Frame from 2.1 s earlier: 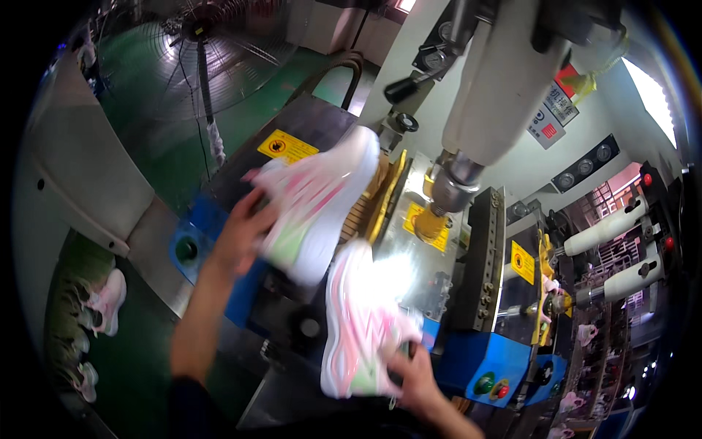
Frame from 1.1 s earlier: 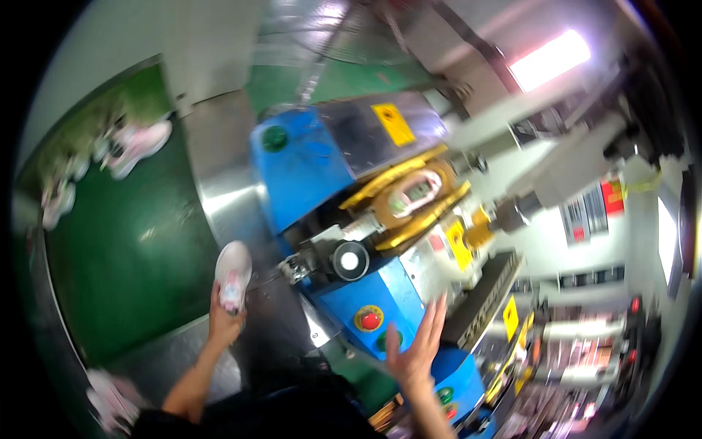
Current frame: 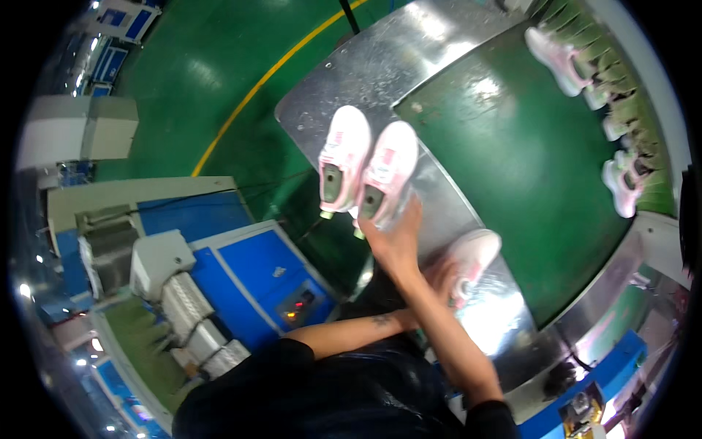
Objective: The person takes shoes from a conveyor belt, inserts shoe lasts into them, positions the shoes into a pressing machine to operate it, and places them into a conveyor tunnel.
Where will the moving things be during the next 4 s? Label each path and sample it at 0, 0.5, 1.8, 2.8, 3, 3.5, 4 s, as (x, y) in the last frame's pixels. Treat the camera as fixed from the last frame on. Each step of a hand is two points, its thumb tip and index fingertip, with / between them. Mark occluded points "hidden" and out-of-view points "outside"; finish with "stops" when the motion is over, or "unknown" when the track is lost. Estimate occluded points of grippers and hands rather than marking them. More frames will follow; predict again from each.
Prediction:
pink and white sneaker: (466, 267) (397, 181) (168, 424) hidden hidden hidden hidden
pink and white sneaker: (386, 173) (500, 240) (124, 390) hidden hidden hidden hidden
pink and white sneaker: (559, 60) (559, 60) hidden (515, 32) (500, 185) hidden outside
left hand: (456, 294)/(454, 262) (415, 286)/(417, 278) (263, 391)/(270, 407) (388, 83)/(395, 69) (400, 75)/(403, 61) unknown
right hand: (371, 218)/(416, 190) (474, 292)/(497, 253) outside (508, 59)/(529, 70) (496, 197)/(502, 197) unknown

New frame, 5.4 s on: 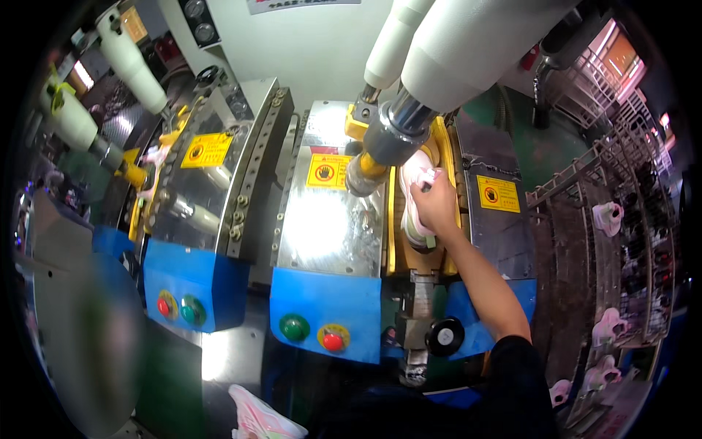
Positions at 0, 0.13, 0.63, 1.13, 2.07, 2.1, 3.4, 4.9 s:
pink and white sneaker: (154, 170) (154, 170) (154, 170) (154, 170) hidden hidden (149, 220) (123, 370)
pink and white sneaker: (418, 198) (405, 195) (448, 216) (448, 216) (448, 216) (448, 216) (448, 216) hidden
pink and white sneaker: (263, 417) (265, 396) (260, 369) (194, 390) (171, 401) stops
pink and white sneaker: (136, 340) (136, 340) (136, 340) (136, 340) (128, 306) (131, 312) (156, 378) (130, 245)
left hand: (251, 434)/(259, 425) (248, 407)/(254, 401) (244, 375)/(245, 368) (213, 394)/(192, 390) (163, 407)/(155, 405) (164, 407)/(156, 405) (144, 248)/(135, 224) (127, 396)/(130, 381)
right hand: (412, 184)/(426, 173) (404, 182)/(420, 174) (265, 303)/(268, 276) (227, 424)/(220, 421) (127, 318)/(119, 308) (130, 325)/(122, 314) (166, 421)/(169, 401) (198, 381)/(178, 351)

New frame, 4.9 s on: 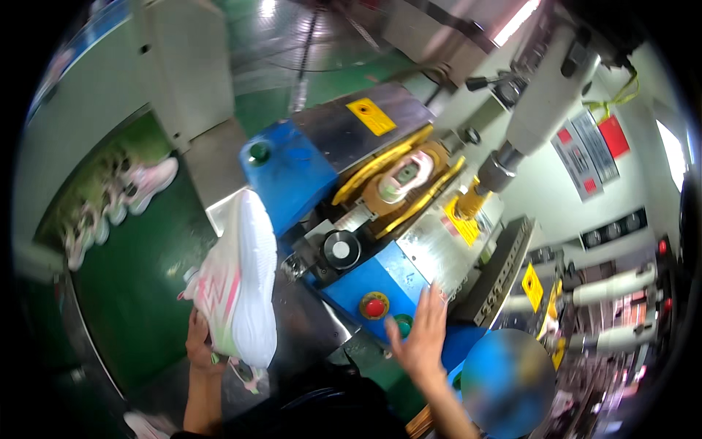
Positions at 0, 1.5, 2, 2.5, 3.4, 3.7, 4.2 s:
pink and white sneaker: (236, 280) (235, 362) (263, 409) outside hidden hidden hidden
pink and white sneaker: (250, 375) (187, 357) (193, 327) (283, 401) hidden hidden hidden
left hand: (200, 316)/(211, 294) (188, 359)/(182, 347) (198, 322)/(198, 315) (243, 398)/(257, 372) outside unknown
right hand: (384, 320)/(413, 287) (238, 369)/(261, 363) (269, 416)/(281, 408) outside unknown

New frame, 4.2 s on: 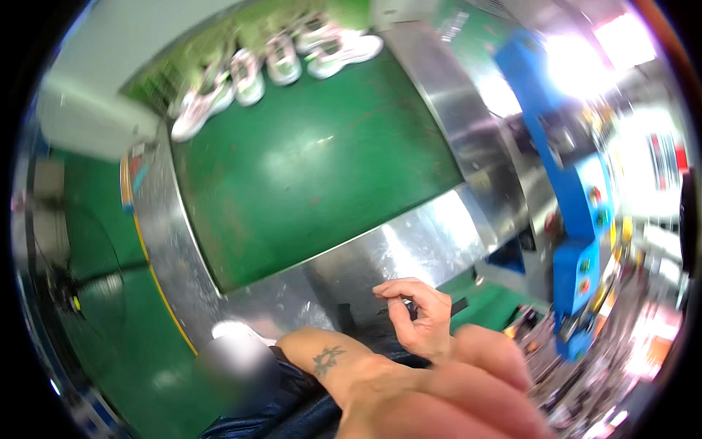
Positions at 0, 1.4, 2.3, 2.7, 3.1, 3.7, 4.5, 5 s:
pink and white sneaker: hidden hidden (603, 256) (611, 272) (583, 288) (538, 274) (481, 284) (475, 209)
pink and white sneaker: (201, 110) (468, 192) (591, 351) (591, 353) (610, 282) (618, 266) (638, 273) (638, 273)
right hand: (400, 295)/(393, 289) (472, 222)/(462, 216) (575, 375)/(580, 364) (582, 370)/(581, 361) (613, 276)/(610, 271) (616, 264)/(619, 269) (510, 300)/(511, 290) (510, 241)/(506, 224)

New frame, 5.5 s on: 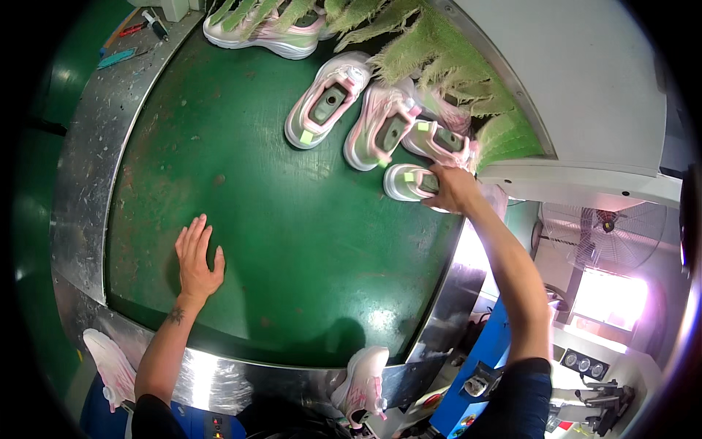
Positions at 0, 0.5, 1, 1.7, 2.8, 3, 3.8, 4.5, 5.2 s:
pink and white sneaker: (363, 384) (363, 384) (363, 384) (363, 384) (363, 384) (363, 384) (363, 384) (319, 428) outside
pink and white sneaker: (528, 319) (528, 319) (528, 319) (517, 335) (463, 343) (462, 390) outside outside hidden
pink and white sneaker: (417, 183) outside outside (499, 430) (547, 392) stops
left hand: (214, 248)/(206, 225) (329, 372)/(330, 363) outside (527, 342)/(533, 332) (475, 385)/(469, 356) (468, 429)/(465, 398) outside outside unknown
right hand: (423, 201)/(427, 176) outside outside outside (519, 378)/(530, 371) outside/(470, 435) outside outside unknown

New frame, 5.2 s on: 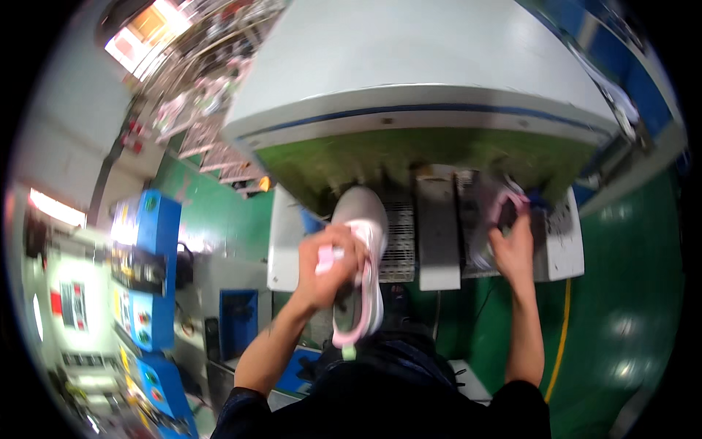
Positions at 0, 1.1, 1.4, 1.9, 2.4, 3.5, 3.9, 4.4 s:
pink and white sneaker: (177, 198) (177, 198) (177, 198) (177, 198) (177, 198) (186, 243) (261, 374) (290, 386)
pink and white sneaker: outside outside outside outside outside (223, 190) (146, 220) (154, 227)
left hand: (355, 259)/(353, 263) outside outside outside outside (135, 234)/(137, 235) (188, 376)/(196, 378) (250, 407)/(257, 400)
right hand: (493, 226)/(517, 200) outside outside outside outside (192, 187)/(197, 172) (135, 226)/(136, 219) (143, 235)/(141, 220)

